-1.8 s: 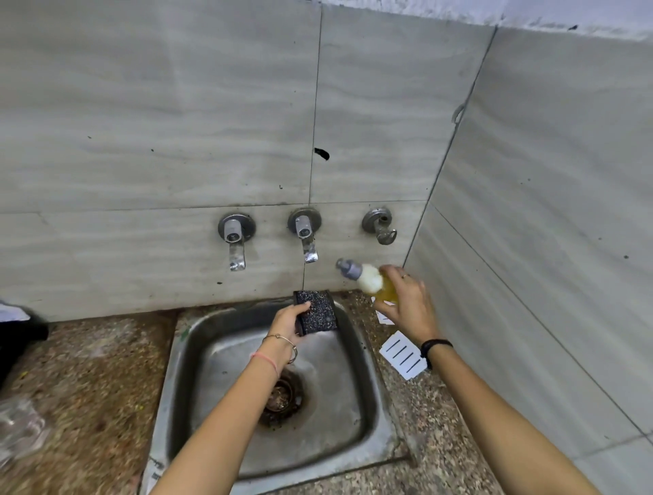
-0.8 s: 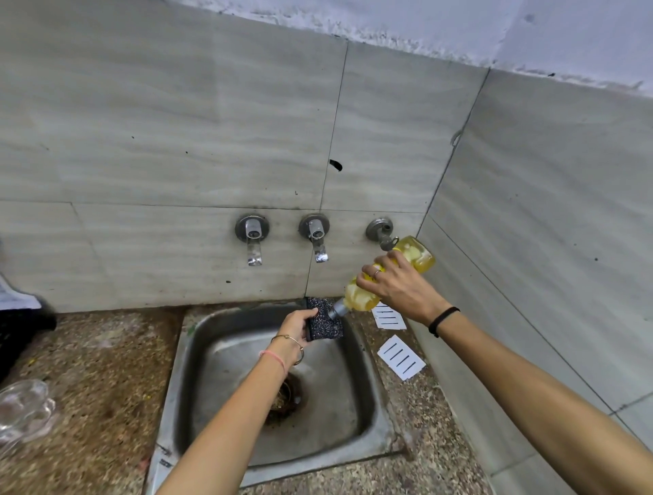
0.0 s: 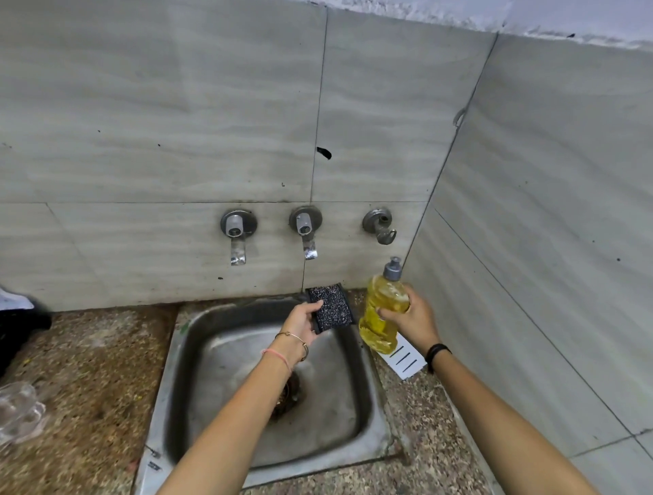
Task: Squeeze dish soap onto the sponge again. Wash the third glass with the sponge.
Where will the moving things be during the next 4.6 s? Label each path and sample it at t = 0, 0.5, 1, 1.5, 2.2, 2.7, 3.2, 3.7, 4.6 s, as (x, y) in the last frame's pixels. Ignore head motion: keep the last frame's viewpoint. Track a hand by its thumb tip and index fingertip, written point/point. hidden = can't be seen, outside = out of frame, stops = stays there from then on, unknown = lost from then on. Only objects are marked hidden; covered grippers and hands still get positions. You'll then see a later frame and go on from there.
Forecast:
yellow dish soap bottle: (384, 309) (401, 292) (397, 287) stops
black scrub sponge: (331, 307) (331, 308) (326, 309) (322, 323) (267, 351) (208, 367) (194, 376) (222, 365) (309, 357)
clear glass cup with handle: (17, 411) (17, 411) (17, 411) (17, 411) (17, 411) (17, 411) (25, 404) (90, 359) (263, 374)
left hand: (324, 306)/(327, 300) (326, 309)/(325, 302) (322, 309)/(322, 302) (308, 328)/(309, 324) (230, 390)/(234, 388) (58, 411)/(9, 410) (30, 433)/(13, 443) (64, 388)/(81, 392) (275, 352)/(269, 357)
right hand: (377, 315)/(386, 292) (391, 290)/(411, 285) (388, 292)/(412, 290) (316, 322)/(314, 316) (261, 348)/(262, 346) (202, 365)/(202, 361) (186, 374)/(185, 370) (218, 363)/(215, 360) (306, 352)/(312, 344)

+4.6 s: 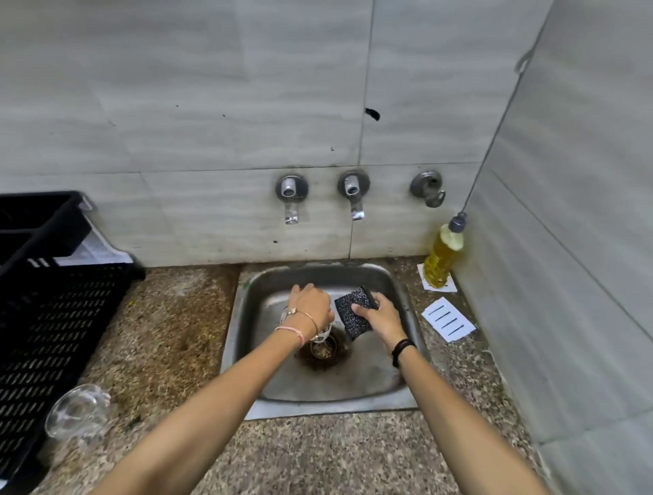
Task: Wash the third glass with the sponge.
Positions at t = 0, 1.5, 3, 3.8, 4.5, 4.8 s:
black scrub sponge: (356, 311) (329, 268) (328, 266) (321, 264) (324, 262) (321, 255)
clear glass cup with handle: (314, 325) (327, 272) (328, 264) (318, 267) (322, 265) (322, 256)
left hand: (325, 303)/(319, 308) (329, 247)/(339, 263) (328, 240)/(332, 248) (317, 249)/(330, 258) (319, 234)/(322, 248) (321, 235)/(334, 252)
right hand: (353, 306)/(359, 300) (326, 273)/(327, 267) (333, 250)/(325, 260) (341, 276)/(325, 275) (332, 254)/(320, 258) (319, 265)/(320, 256)

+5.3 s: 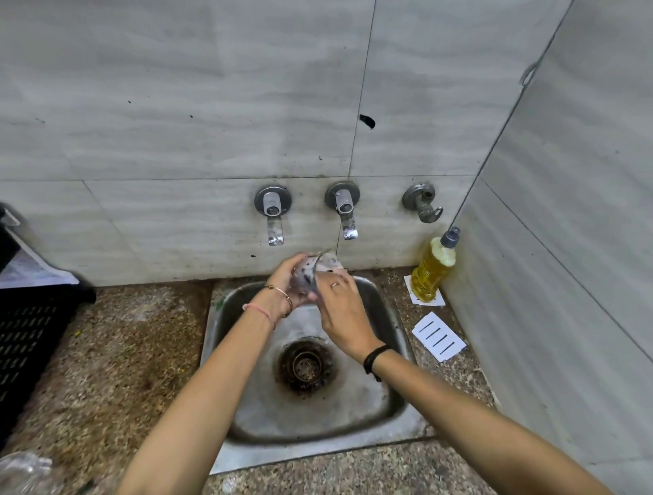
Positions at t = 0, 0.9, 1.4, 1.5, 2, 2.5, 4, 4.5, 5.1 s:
black scrub sponge: (312, 278) (312, 290) (316, 291) (314, 290) (331, 280) (315, 274) (326, 274) (331, 265) (328, 263)
clear glass cup with handle: (312, 275) (313, 286) (315, 288) (313, 289) (320, 287) (315, 293) (328, 306) (329, 297) (319, 290)
left hand: (313, 256)/(322, 266) (310, 266)/(315, 274) (310, 269)/(309, 275) (310, 282)/(319, 283) (305, 265)/(314, 273) (303, 262)/(327, 271) (302, 263)/(336, 276) (302, 259)/(336, 275) (301, 254)/(341, 277)
right hand: (318, 290)/(314, 277) (315, 281)/(316, 280) (308, 295)/(309, 293) (317, 310)/(313, 295) (314, 296)/(328, 282) (314, 289)/(320, 259) (312, 266)/(328, 267) (317, 249)/(326, 256) (329, 236)/(334, 267)

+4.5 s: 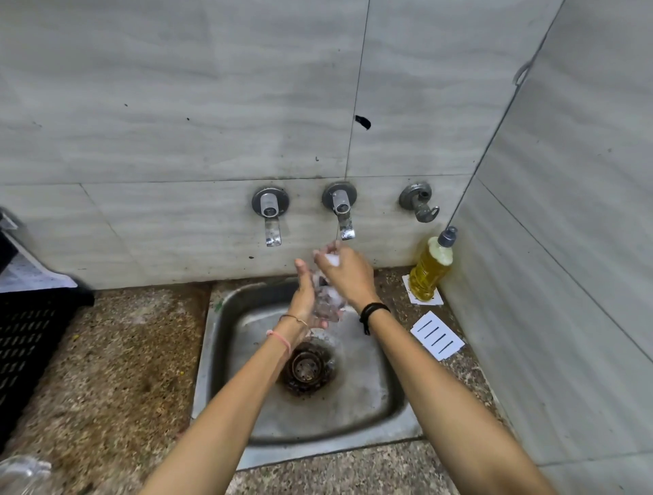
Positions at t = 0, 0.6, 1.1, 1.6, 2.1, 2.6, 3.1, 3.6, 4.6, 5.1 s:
black scrub sponge: (329, 265) (326, 263) (324, 260) (329, 272) (329, 280) (332, 262) (339, 279) (340, 277) (335, 271) (326, 267)
clear glass cup with handle: (326, 297) (317, 290) (315, 283) (330, 298) (322, 296) (328, 293) (317, 286) (320, 282) (322, 293) (313, 293)
left hand: (299, 259)/(334, 276) (298, 255)/(339, 277) (300, 253)/(335, 286) (316, 249)/(353, 275) (313, 253)/(343, 282) (332, 263)/(320, 269) (329, 268)/(303, 265) (336, 266)/(302, 263) (313, 265)/(319, 272) (304, 264)/(316, 269)
right hand: (314, 250)/(323, 256) (326, 236)/(332, 267) (316, 236)/(322, 245) (319, 242)/(331, 265) (317, 255)/(325, 267) (333, 238)/(333, 268) (339, 258)/(335, 285) (346, 252)/(338, 276) (337, 259)/(334, 252) (318, 260)/(322, 246)

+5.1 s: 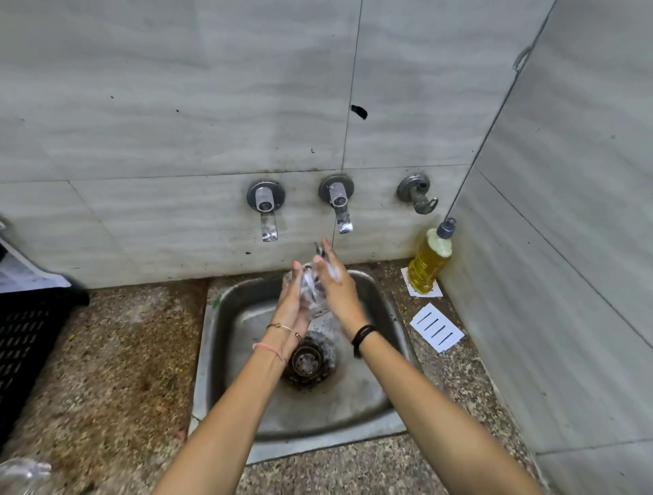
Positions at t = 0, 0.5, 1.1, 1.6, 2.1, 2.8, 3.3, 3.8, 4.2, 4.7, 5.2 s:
black scrub sponge: (324, 261) (348, 299) (332, 279) (329, 275) (342, 277) (344, 279) (336, 269) (352, 282) (342, 277) (331, 275) (349, 274)
clear glass cup with handle: (311, 288) (326, 284) (318, 290) (320, 291) (330, 288) (333, 290) (326, 290) (336, 287) (331, 283) (324, 290) (335, 279)
left hand: (302, 259)/(313, 263) (321, 264)/(323, 275) (317, 279)/(326, 283) (320, 280)/(325, 269) (323, 281)/(328, 277) (331, 290)/(339, 286) (335, 278)/(336, 274) (334, 279)/(335, 273) (327, 277)/(335, 280) (324, 279)/(333, 284) (325, 281)/(335, 276)
right hand: (316, 255)/(320, 240) (341, 259)/(318, 277) (308, 301)/(322, 255) (320, 268)/(321, 267) (335, 253)/(333, 281) (337, 254)/(333, 270) (326, 260)/(324, 262) (337, 259)/(327, 281) (338, 254)/(332, 271) (323, 267)/(318, 254) (341, 255)/(330, 265)

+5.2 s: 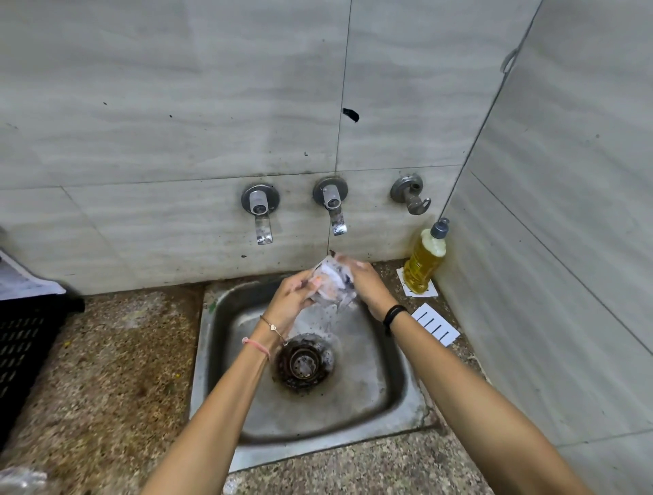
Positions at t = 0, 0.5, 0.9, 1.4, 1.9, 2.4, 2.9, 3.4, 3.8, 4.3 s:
black scrub sponge: (344, 276) (343, 265) (327, 269) (347, 281) (352, 291) (349, 289) (348, 297) (344, 282) (348, 299) (354, 296)
clear glass cup with handle: (330, 281) (323, 290) (322, 292) (316, 289) (312, 286) (315, 292) (312, 291) (322, 289) (332, 280) (332, 278)
left hand: (320, 283)/(330, 277) (323, 281)/(330, 285) (314, 283)/(324, 284) (307, 285)/(319, 281) (302, 285)/(312, 282) (304, 291)/(314, 289) (300, 288)/(308, 287) (317, 281)/(328, 279) (327, 278)/(333, 277) (336, 279)/(331, 270)
right hand: (336, 256)/(325, 267) (332, 260)/(340, 251) (312, 270)/(307, 255) (335, 271)/(341, 270) (335, 286)/(346, 286) (337, 287)/(339, 280) (334, 295)/(337, 295) (330, 274)/(341, 273) (350, 282)/(342, 283) (345, 278)/(334, 280)

